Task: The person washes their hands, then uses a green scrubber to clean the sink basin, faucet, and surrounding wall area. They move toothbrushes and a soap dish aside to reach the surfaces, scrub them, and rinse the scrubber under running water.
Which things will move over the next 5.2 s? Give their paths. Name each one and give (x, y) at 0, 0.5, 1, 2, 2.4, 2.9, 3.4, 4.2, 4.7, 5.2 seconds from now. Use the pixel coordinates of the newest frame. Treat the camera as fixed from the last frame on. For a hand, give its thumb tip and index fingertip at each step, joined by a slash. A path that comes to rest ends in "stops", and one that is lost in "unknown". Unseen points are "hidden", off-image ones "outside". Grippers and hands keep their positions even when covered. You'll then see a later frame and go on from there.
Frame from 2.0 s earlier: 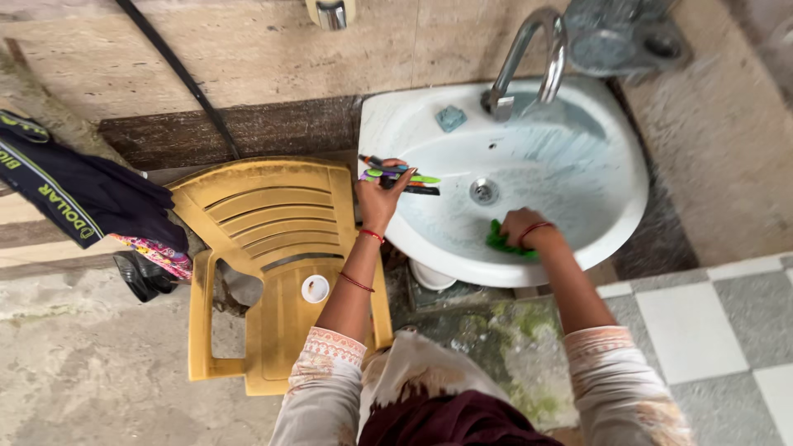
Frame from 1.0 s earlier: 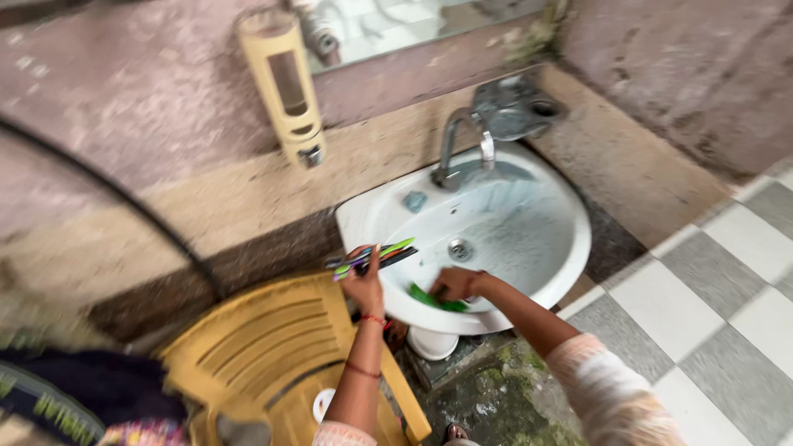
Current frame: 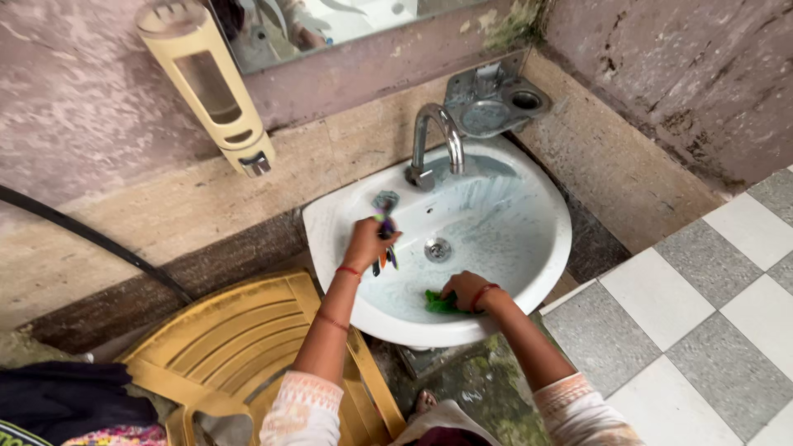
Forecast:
green scrubber: (441, 302) (494, 274) (498, 261) (505, 261) (499, 259) (509, 241) (506, 231) (473, 236) (468, 235) hidden
bunch of colorful toothbrushes: (385, 243) (439, 284) (430, 278) stops
small steel cup: (524, 102) (524, 102) (524, 102) (535, 117) (531, 176) (479, 227) (477, 243) (466, 249) stops
left hand: (397, 233)/(387, 231) (419, 284)/(434, 267) (526, 140)/(516, 135) (520, 118)/(522, 116) (502, 168)/(508, 162) (465, 224)/(477, 213) (468, 254)/(471, 223) (465, 250)/(475, 226) (466, 250)/(477, 222) (455, 258)/(470, 236)
right hand: (461, 304)/(444, 298) (503, 277)/(495, 268) (505, 265)/(499, 256) (509, 265)/(504, 256) (506, 266)/(501, 257) (513, 250)/(517, 236) (520, 230)/(521, 222) (469, 240)/(464, 236) (471, 243)/(471, 246) (465, 251)/(464, 254)

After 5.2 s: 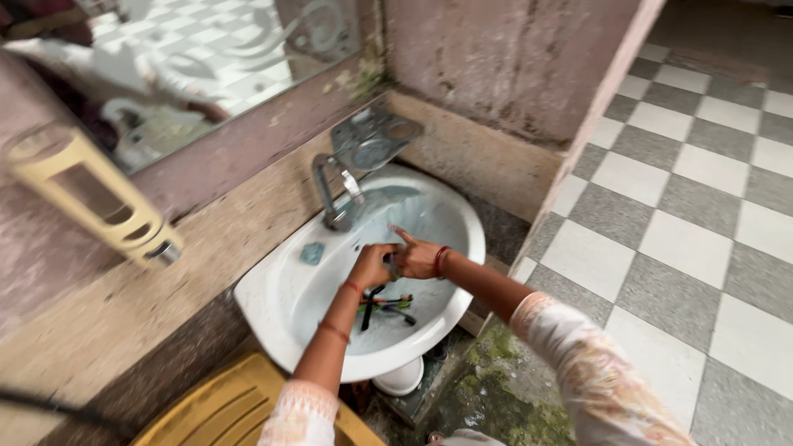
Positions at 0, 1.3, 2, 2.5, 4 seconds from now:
green scrubber: hidden (407, 248) (414, 248) (415, 225) (394, 249)
small steel cup: (390, 261) hidden (406, 248) (384, 234) hidden
left hand: (396, 275)/(402, 251) (402, 241)/(400, 243) (412, 249)/(411, 245) (396, 240)/(386, 232) (396, 258)/(390, 237)
right hand: (403, 266)/(404, 269) (400, 274)/(413, 245) (406, 266)/(408, 264) (400, 240)/(412, 238) (397, 264)/(394, 237)

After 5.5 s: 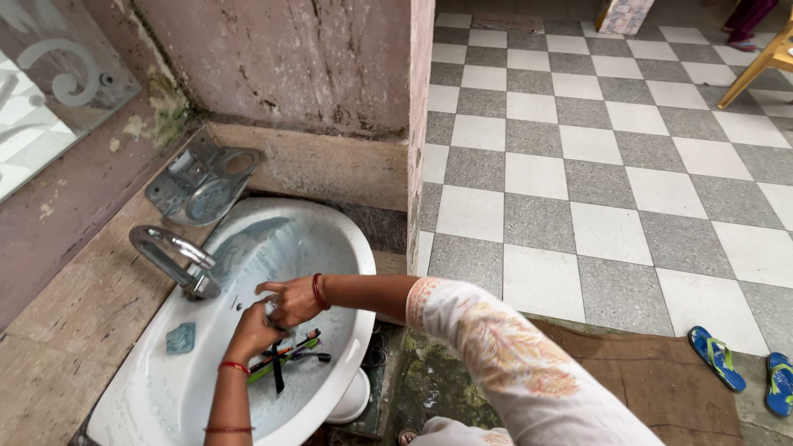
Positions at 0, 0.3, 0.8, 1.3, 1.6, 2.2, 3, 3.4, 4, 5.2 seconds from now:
green scrubber: hidden hidden hidden (273, 288) (276, 277) (280, 279) (282, 267) (228, 161) (154, 162) (176, 157)
small steel cup: (273, 312) (271, 310) (267, 306) (261, 302) (258, 300) (251, 296) (253, 318) (243, 325) hidden (244, 327)
left hand: (286, 335)/(277, 302) (268, 313)/(268, 286) (275, 322)/(271, 296) (261, 294)/(245, 276) (247, 287)/(259, 278) (263, 301)/(249, 285) (266, 327)/(236, 306) (250, 339)/(233, 311) (241, 352)/(229, 333) (175, 239)/(164, 221)
right hand: (288, 319)/(293, 318) (268, 305)/(267, 310) (279, 316)/(286, 315) (278, 283)/(276, 281) (270, 314)/(247, 291) (261, 270)/(263, 276) (262, 260)/(278, 263) (217, 152)/(221, 145) (169, 170)/(167, 160) (199, 167)/(194, 154)

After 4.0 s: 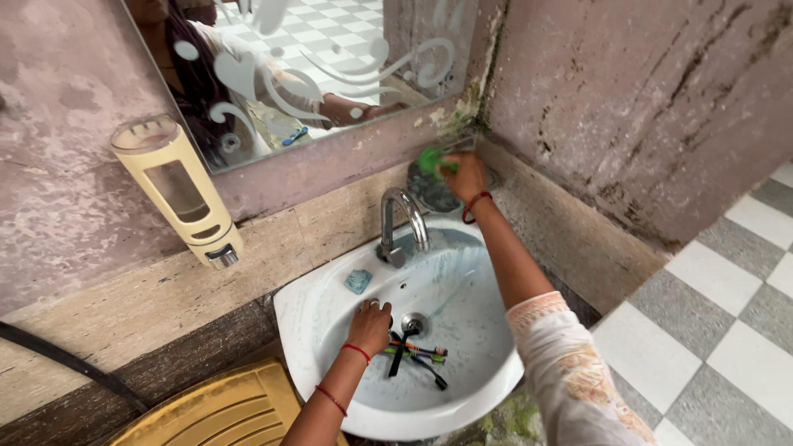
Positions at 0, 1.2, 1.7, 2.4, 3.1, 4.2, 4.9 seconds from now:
green scrubber: (432, 161) (444, 164) (450, 162) (469, 157) (475, 164) (451, 160) (463, 162)
left hand: (384, 334)/(386, 313) (428, 232)/(430, 215) (431, 229)/(426, 223) (432, 228)/(424, 220) (435, 231)/(430, 220) (431, 230)/(425, 221) (429, 235)/(422, 225)
right hand: (437, 172)/(440, 165) (454, 180)/(457, 169) (441, 183)/(458, 167) (467, 154)/(473, 138) (473, 160)/(480, 152) (463, 176)/(451, 164) (476, 162)/(466, 154)

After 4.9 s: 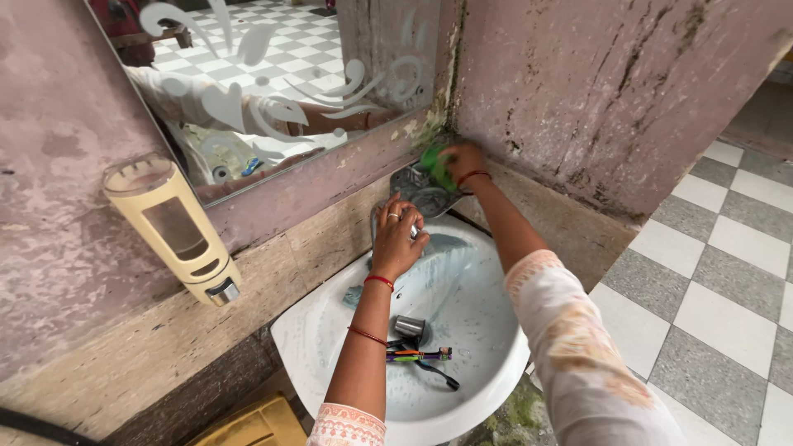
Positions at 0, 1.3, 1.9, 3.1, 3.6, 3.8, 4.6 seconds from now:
green scrubber: (437, 165) (452, 179) (416, 190) (374, 179) (442, 135) (454, 139) (602, 185)
left hand: (425, 237)/(418, 228) (424, 235)/(420, 220) (426, 246)/(413, 215) stops
right hand: (450, 163)/(440, 157) (443, 198)/(444, 194) (421, 213)/(418, 211) (393, 196)/(381, 183) (445, 153)/(444, 142) (463, 157)/(465, 146) (581, 208)/(612, 182)

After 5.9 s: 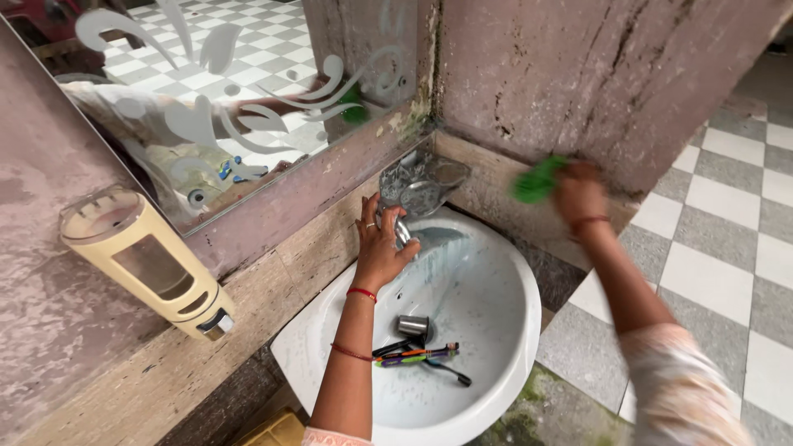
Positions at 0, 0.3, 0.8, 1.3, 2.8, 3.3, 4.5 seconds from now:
green scrubber: (538, 181) (551, 179) (420, 127) (417, 213) (436, 163) (438, 158) (421, 217)
left hand: (417, 242)/(402, 212) (419, 240)/(401, 210) (417, 235)/(398, 205) (418, 243)/(396, 206) (414, 231)/(402, 220) (412, 224)/(401, 212) (414, 231)/(404, 215)
right hand: (560, 183)/(557, 174) (568, 180)/(568, 174) (422, 122)/(421, 110) (421, 218)/(408, 206) (445, 182)/(435, 165) (451, 167)/(452, 163) (435, 192)/(427, 186)

